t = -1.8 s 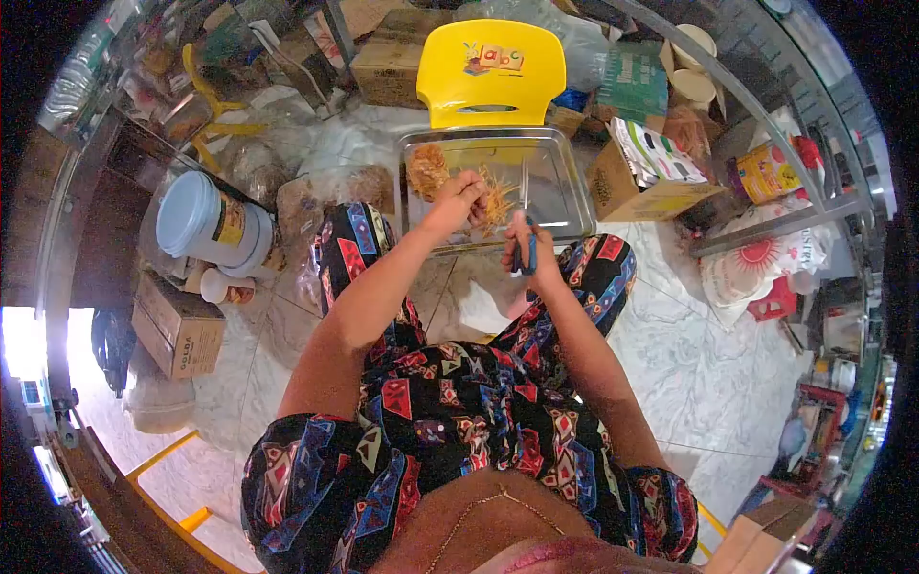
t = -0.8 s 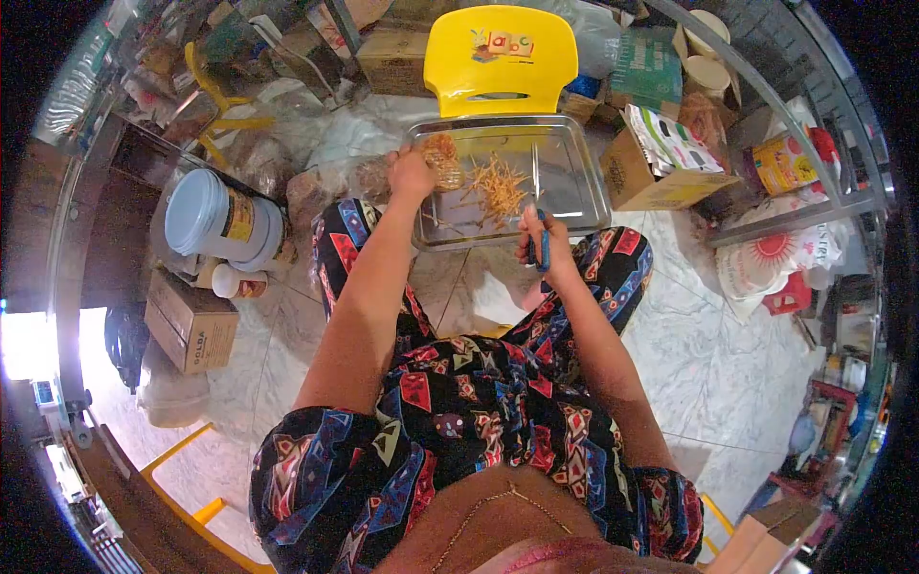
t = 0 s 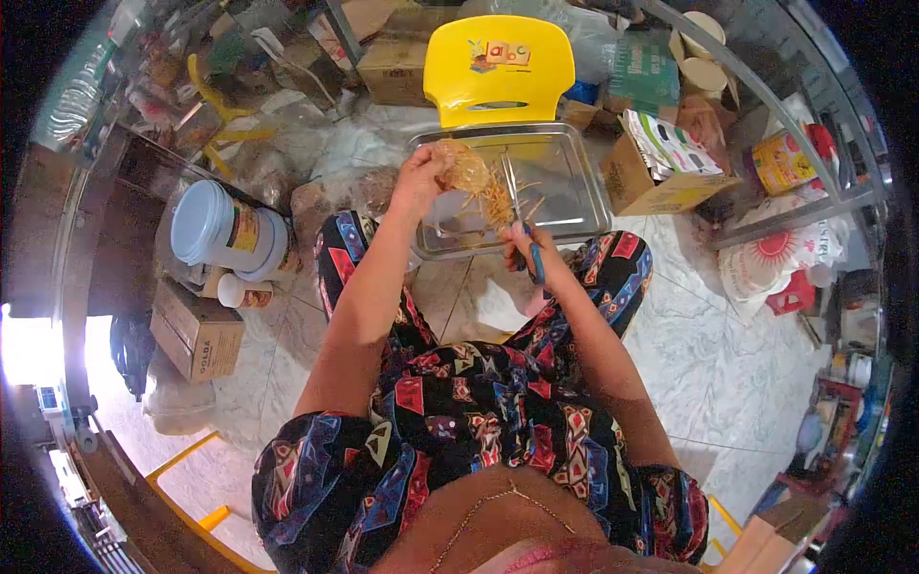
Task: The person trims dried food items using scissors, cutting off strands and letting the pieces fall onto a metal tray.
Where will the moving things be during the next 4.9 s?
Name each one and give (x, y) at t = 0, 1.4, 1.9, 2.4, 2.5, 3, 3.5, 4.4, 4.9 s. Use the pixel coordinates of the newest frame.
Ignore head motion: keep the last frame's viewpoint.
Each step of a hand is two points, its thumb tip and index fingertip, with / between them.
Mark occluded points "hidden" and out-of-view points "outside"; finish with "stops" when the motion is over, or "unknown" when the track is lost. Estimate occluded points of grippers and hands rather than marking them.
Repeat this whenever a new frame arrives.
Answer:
thin orange dried food sheet: (462, 168) (479, 184) (484, 190) (488, 192) (482, 188) (474, 182) (477, 183) (472, 180) (469, 179)
left hand: (450, 159)/(450, 148) (484, 178)/(479, 163) (490, 186)/(484, 170) (493, 186)/(489, 169) (487, 179)/(484, 163) (480, 176)/(477, 159) stops

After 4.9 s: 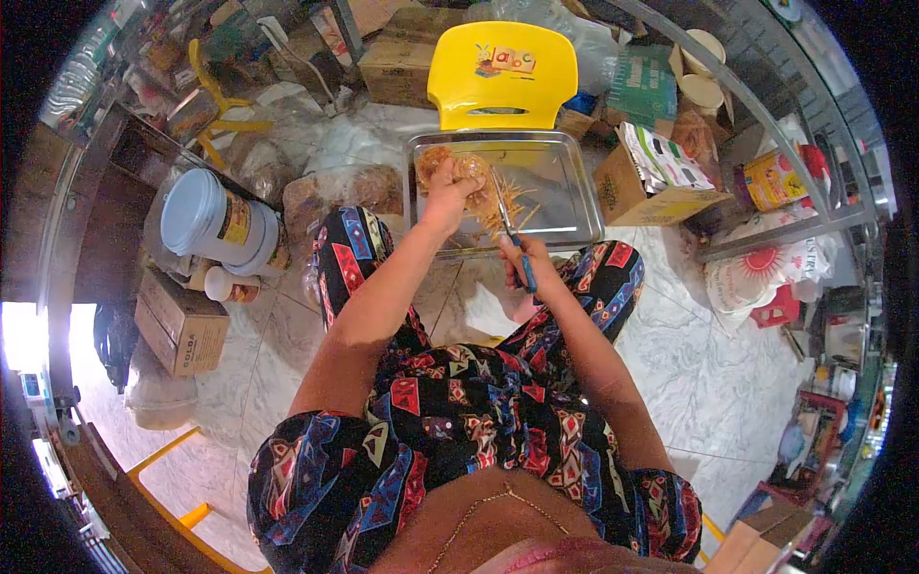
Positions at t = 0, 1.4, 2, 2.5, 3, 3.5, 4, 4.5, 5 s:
thin orange dried food sheet: (472, 182) (470, 181) (470, 181) (478, 188) (490, 196) (498, 203) (466, 177) (468, 178) (481, 189)
left hand: (481, 178)/(474, 164) (478, 178)/(473, 159) (478, 175)/(472, 157) (481, 179)/(475, 161) (494, 191)/(488, 175) (504, 202)/(503, 187) (470, 168)/(465, 154) (476, 172)/(470, 157) (484, 181)/(481, 169)

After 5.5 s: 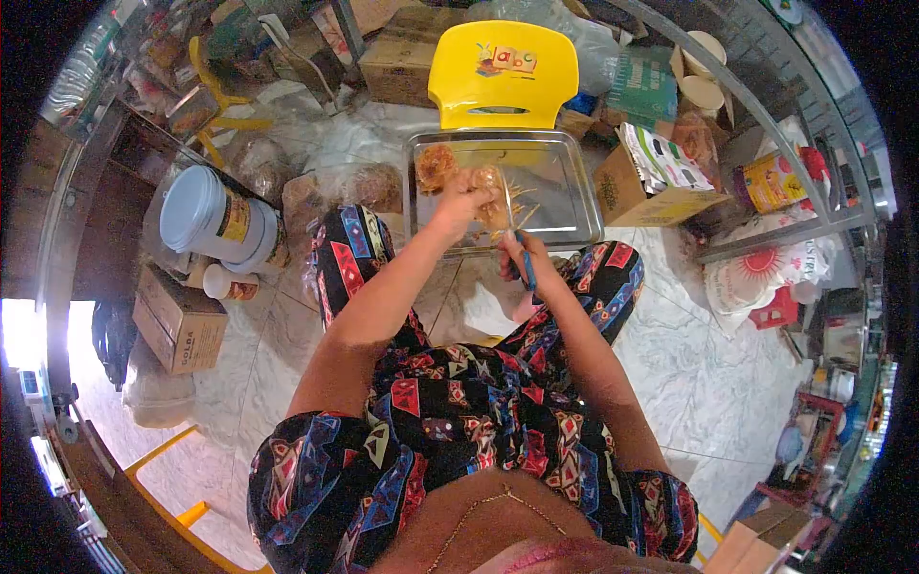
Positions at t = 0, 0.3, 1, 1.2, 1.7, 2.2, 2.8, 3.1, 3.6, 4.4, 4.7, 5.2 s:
thin orange dried food sheet: (490, 195) (495, 200) (498, 206) (482, 188) (464, 178) (469, 179) stops
left hand: (494, 191)/(492, 177) (499, 192)/(496, 179) (501, 198)/(505, 193) (481, 177)/(483, 172) (465, 164)/(466, 154) stops

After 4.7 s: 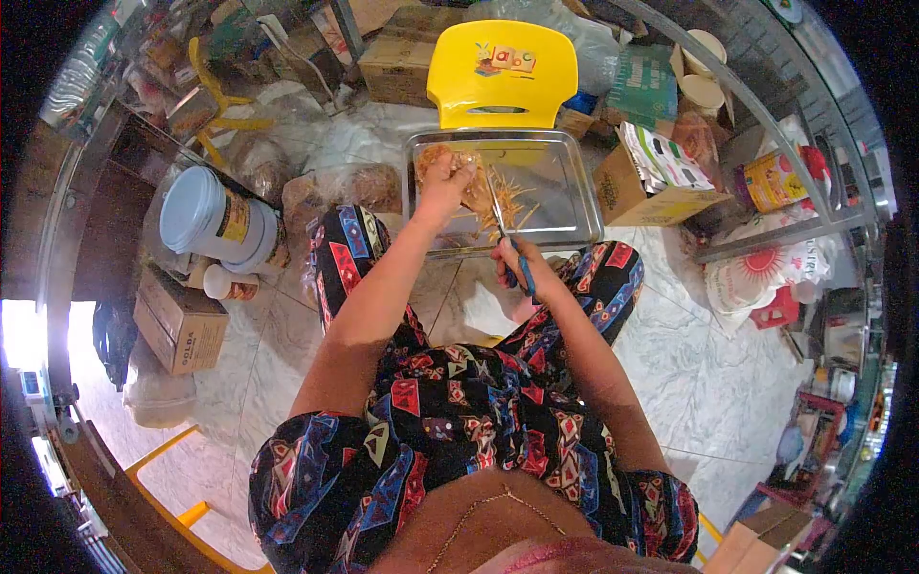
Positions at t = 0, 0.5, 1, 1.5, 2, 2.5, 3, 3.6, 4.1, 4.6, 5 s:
thin orange dried food sheet: (471, 181) (472, 179) (467, 176) (474, 182) (479, 188) (484, 190) (494, 201) (495, 205) (473, 162) stops
left hand: (471, 166)/(471, 156) (471, 164)/(469, 153) (463, 161)/(463, 152) (472, 168)/(467, 157) (478, 174)/(477, 166) (481, 175)/(483, 171) (492, 190)/(496, 186) (495, 191)/(498, 190) (469, 143)/(471, 137) stops
right hand: (501, 241)/(496, 257) (499, 242)/(502, 259) (501, 240)/(493, 254) (502, 239)/(496, 257) (499, 238)/(497, 256) (504, 236)/(504, 256) (508, 231)/(504, 250) (507, 229)/(501, 244) (498, 224)/(491, 241) stops

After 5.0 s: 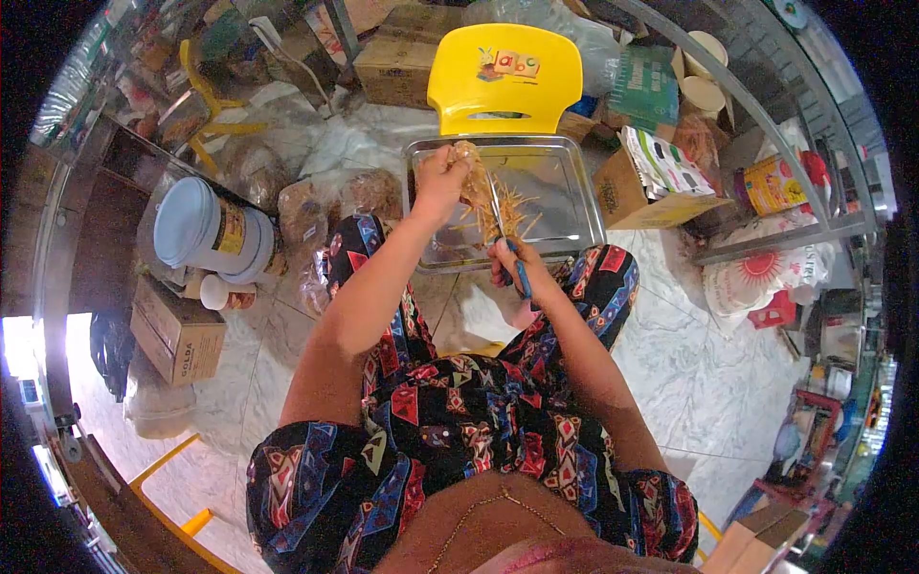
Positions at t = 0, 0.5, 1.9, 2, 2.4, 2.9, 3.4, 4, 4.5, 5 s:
thin orange dried food sheet: (472, 175) (473, 176) (491, 197) (496, 204) (498, 207) (501, 214) (472, 180) (472, 181) (484, 196) (486, 196)
left hand: (467, 160)/(470, 154) (468, 160)/(469, 154) (490, 183)/(493, 175) (497, 194)/(500, 187) (499, 195)/(502, 189) (504, 203)/(508, 197) (467, 163)/(468, 158) (472, 165)/(474, 160) (483, 176)/(485, 171) (484, 177)/(486, 173)
right hand: (496, 243)/(491, 255) (494, 246)/(500, 260) (504, 240)/(503, 258) (503, 239)/(499, 256) (508, 239)/(507, 259) (513, 232)/(509, 254) (498, 248)/(493, 261) stops

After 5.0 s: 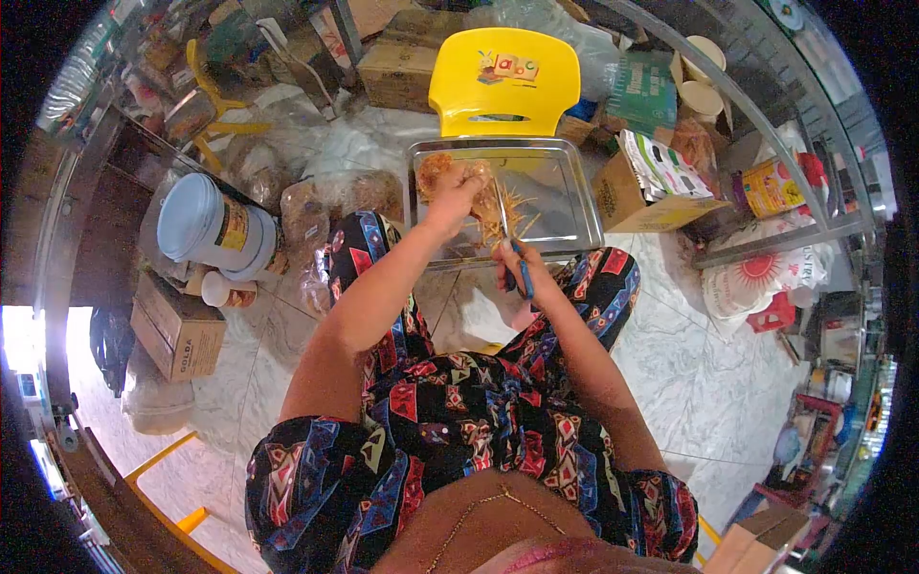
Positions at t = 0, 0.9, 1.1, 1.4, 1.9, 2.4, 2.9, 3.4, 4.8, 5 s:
thin orange dried food sheet: (485, 194) (495, 208) (495, 208) (501, 212) (473, 181) (469, 179) (472, 180) (485, 192) (498, 209) (497, 211)
left hand: (483, 175)/(485, 171) (497, 195)/(499, 194) (498, 194)/(499, 193) (505, 201)/(508, 202) (470, 162)/(473, 160) (468, 160)/(469, 160) (471, 161)/(474, 159) (484, 175)/(486, 174) (500, 197)/(505, 195) (499, 196)/(504, 194)
right hand: (499, 243)/(497, 259) (509, 234)/(505, 258) (508, 236)/(505, 259) (513, 230)/(508, 252) (501, 242)/(496, 259) (497, 246)/(494, 262) (496, 247)/(500, 263) (501, 244)/(500, 258) (510, 235)/(508, 256) (506, 234)/(506, 255)

